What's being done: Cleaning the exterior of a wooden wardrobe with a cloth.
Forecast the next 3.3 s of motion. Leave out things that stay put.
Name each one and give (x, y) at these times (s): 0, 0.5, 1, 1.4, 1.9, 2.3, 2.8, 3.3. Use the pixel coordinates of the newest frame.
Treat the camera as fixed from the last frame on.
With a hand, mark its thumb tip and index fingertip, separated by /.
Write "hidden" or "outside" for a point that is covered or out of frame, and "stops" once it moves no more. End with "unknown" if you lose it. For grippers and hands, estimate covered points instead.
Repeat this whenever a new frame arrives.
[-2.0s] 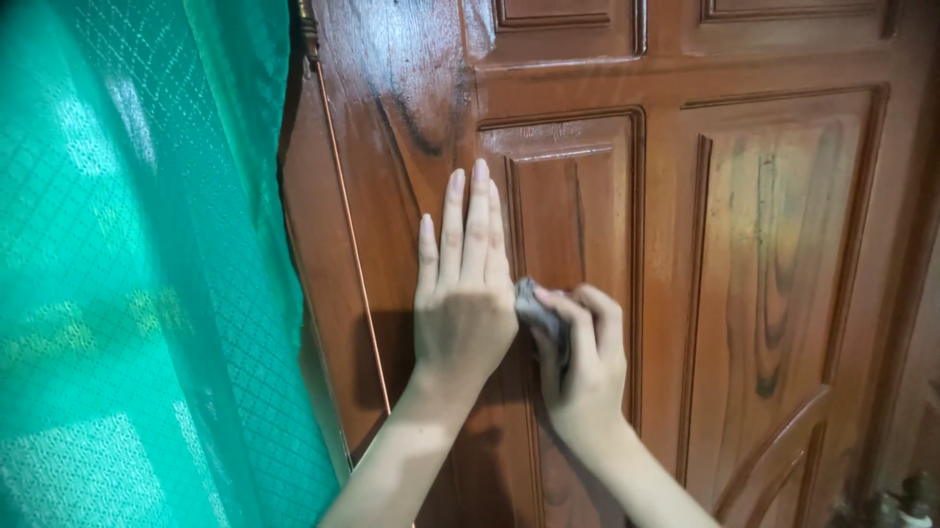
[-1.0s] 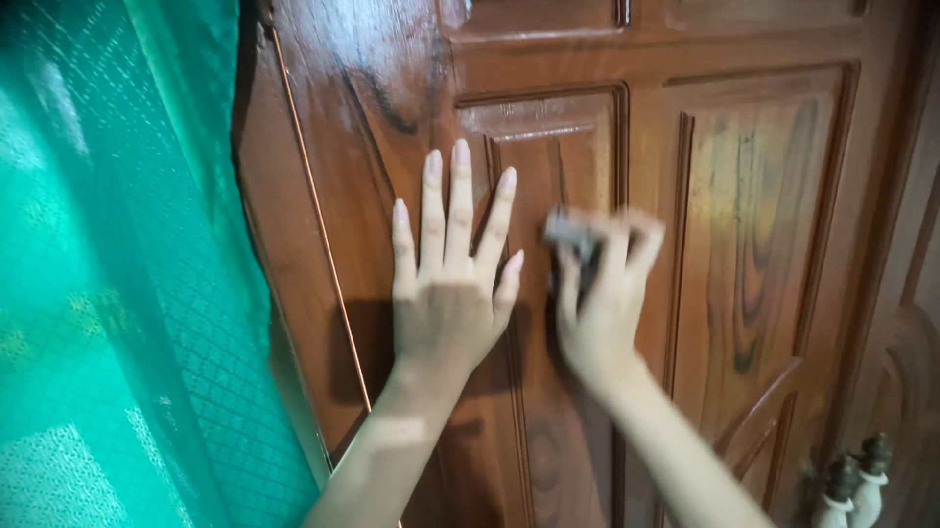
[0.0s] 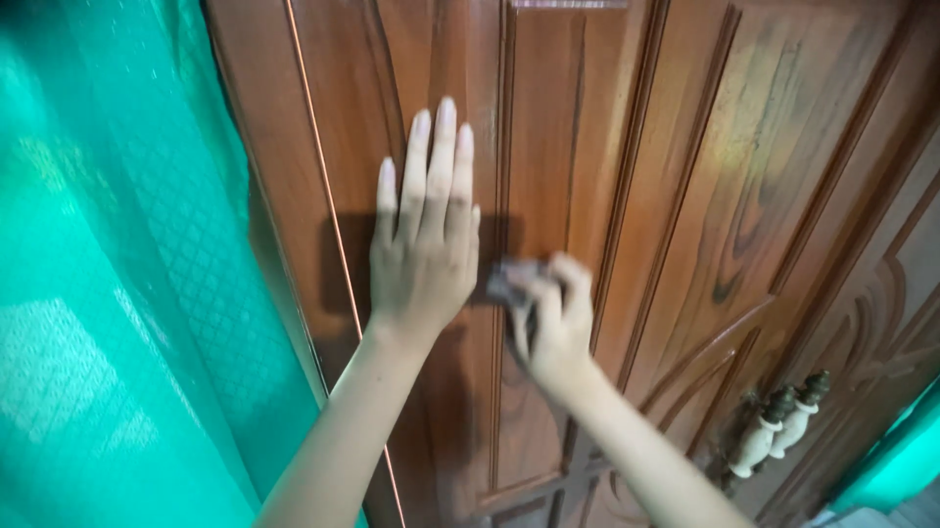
small grey cloth: (513, 283) (514, 292) (487, 396) (507, 388) (651, 124) outside outside outside
left hand: (466, 202)/(459, 130) (458, 284)/(444, 225) (451, 281)/(436, 232) (451, 282)/(437, 226) (539, 307)/(542, 237) (625, 43)/outside outside outside
right hand: (519, 288)/(520, 271) (519, 301)/(523, 280) (498, 410)/(493, 390) (515, 400)/(511, 381) (670, 140)/(678, 91) outside unknown

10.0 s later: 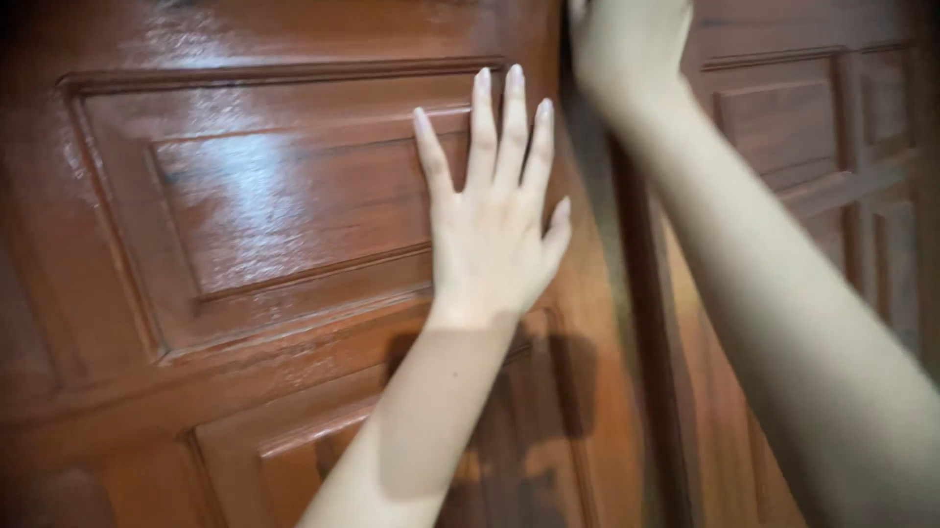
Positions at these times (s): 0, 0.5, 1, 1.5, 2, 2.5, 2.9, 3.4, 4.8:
small grey cloth: (579, 177) (605, 257) (631, 335) (602, 236) (623, 523) (730, 251) (680, 249) (640, 146) (481, 23)
left hand: (564, 204)/(542, 99) (580, 185)/(561, 84) (568, 291)/(547, 195) (547, 374)/(532, 294) (543, 381)/(526, 306) (591, 385)/(577, 313) (517, 414)/(497, 335) (426, 445)/(401, 368) (538, 341)/(486, 278)

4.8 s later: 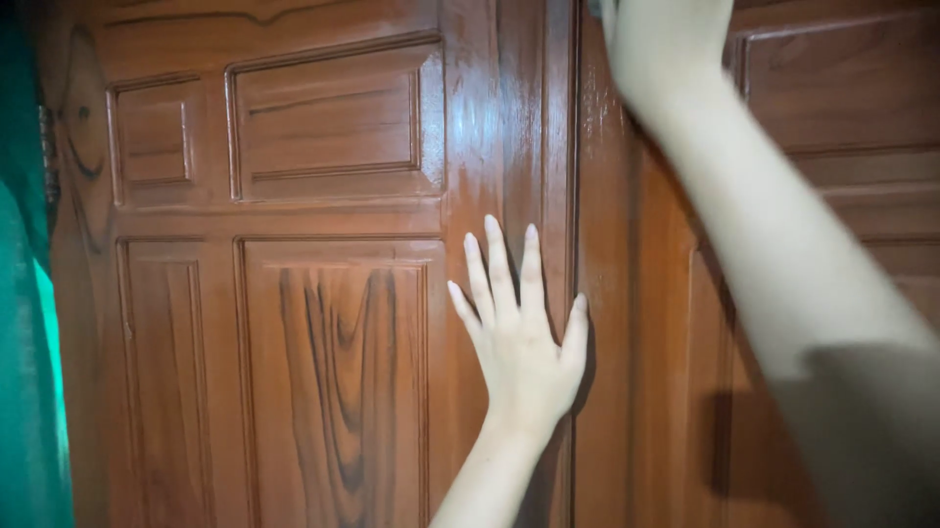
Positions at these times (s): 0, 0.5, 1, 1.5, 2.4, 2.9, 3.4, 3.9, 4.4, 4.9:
small grey cloth: (596, 7) (614, 250) (663, 60) (695, 57) (756, 50) (724, 56) (694, 61) (699, 403) (715, 220) (699, 505)
left hand: (580, 300)/(527, 229) (592, 289)/(542, 214) (642, 236)/(621, 133) (666, 251)/(690, 165) (653, 242)/(677, 161) (650, 260)/(667, 185) (616, 241)/(600, 168) (669, 376)/(643, 301) (676, 498)/(645, 426) (667, 513)/(636, 440)
right hand: (603, 6)/outside (639, 265)/(626, 235) (679, 64)/(703, 19) outside (749, 63)/(795, 33) unknown

